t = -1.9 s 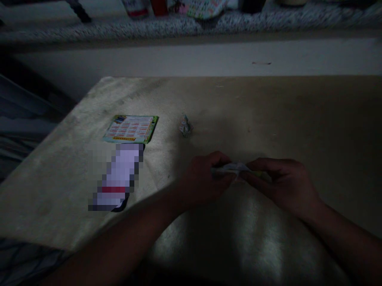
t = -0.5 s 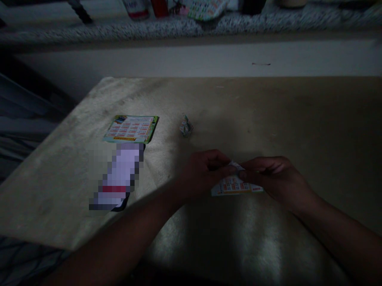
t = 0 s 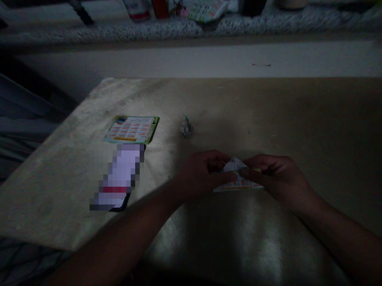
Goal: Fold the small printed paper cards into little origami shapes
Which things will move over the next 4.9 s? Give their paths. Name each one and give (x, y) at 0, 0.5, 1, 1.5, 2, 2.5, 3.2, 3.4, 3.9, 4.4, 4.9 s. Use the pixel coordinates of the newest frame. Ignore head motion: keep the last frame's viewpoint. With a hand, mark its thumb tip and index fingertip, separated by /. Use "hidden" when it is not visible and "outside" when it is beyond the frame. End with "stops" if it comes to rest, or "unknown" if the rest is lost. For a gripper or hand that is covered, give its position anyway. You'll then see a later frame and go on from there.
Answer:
folded green and white printed paper card: (237, 176) (243, 169) (245, 172) (249, 167) (249, 167) (247, 169) (243, 182) (245, 185) (249, 182) (243, 183) (242, 182)
left hand: (239, 179)/(233, 166) (235, 172)/(226, 158) (232, 171)/(225, 165) (231, 165)/(232, 164) (234, 166)/(231, 163) (230, 166)/(230, 168) (233, 180)/(219, 190) (234, 188)/(218, 196) (244, 191)/(224, 201) (231, 187)/(218, 197) (232, 189)/(221, 193)
right hand: (241, 173)/(239, 171) (244, 173)/(246, 171) (243, 173)/(241, 177) (247, 169)/(245, 170) (248, 168)/(247, 170) (245, 169)/(243, 169) (243, 184)/(243, 187) (244, 186)/(242, 186) (244, 190)/(241, 188) (243, 189)/(238, 185) (241, 186)/(240, 186)

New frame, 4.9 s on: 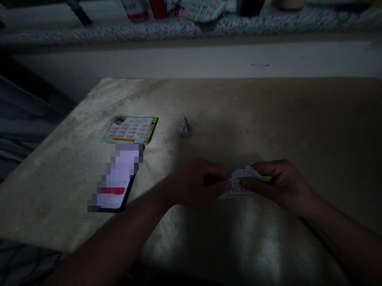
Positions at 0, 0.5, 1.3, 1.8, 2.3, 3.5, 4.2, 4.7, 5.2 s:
folded green and white printed paper card: (241, 182) (235, 173) (230, 171) (237, 172) (241, 154) (227, 158) stops
left hand: (231, 188)/(220, 193) (239, 184)/(232, 178) (236, 177)/(231, 177) (231, 176)/(236, 170) (230, 178)/(211, 140) (239, 173)/(236, 185) (237, 174)/(237, 168) (235, 174)/(236, 172) (236, 174)/(239, 170)
right hand: (240, 185)/(239, 185) (242, 179)/(246, 185) (247, 177)/(250, 181) (249, 175)/(247, 168) (257, 170)/(256, 167) (245, 172)/(251, 172) (243, 171)/(261, 168) (241, 171)/(272, 181) (243, 169)/(278, 182)

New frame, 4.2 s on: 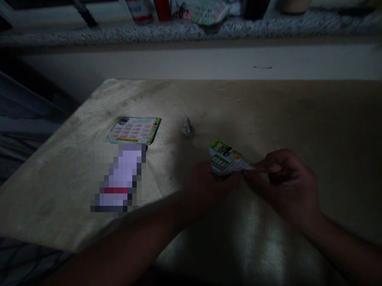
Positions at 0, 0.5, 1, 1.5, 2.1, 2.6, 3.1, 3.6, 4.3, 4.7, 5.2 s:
folded green and white printed paper card: (229, 160) (228, 159) (230, 161) (236, 155) (246, 172) (247, 172) (247, 172) (245, 175) (244, 179) (248, 169) (236, 174)
left hand: (240, 176)/(240, 171) (238, 176)/(239, 175) (240, 177)/(242, 173) (236, 166)/(234, 175) (241, 183)/(230, 191) (238, 180)/(223, 191) (237, 179)/(223, 190) (239, 174)/(223, 186) (237, 174)/(229, 183) (243, 176)/(235, 172) (223, 170)/(227, 156)
right hand: (246, 173)/(265, 171) (245, 174)/(275, 185) (247, 171)/(282, 185) (250, 171)/(260, 158) (243, 181)/(240, 178) (240, 182)/(246, 187) (241, 179)/(248, 186) (240, 183)/(246, 187) (236, 190)/(243, 195) (242, 174)/(244, 176) (249, 171)/(251, 175)

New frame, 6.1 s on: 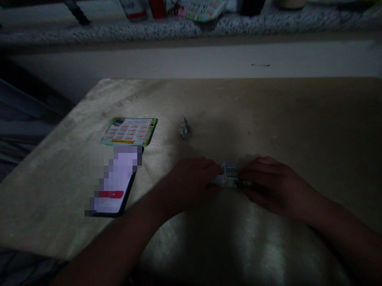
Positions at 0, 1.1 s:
left hand: (218, 187)/(219, 178) (211, 181)/(222, 176)

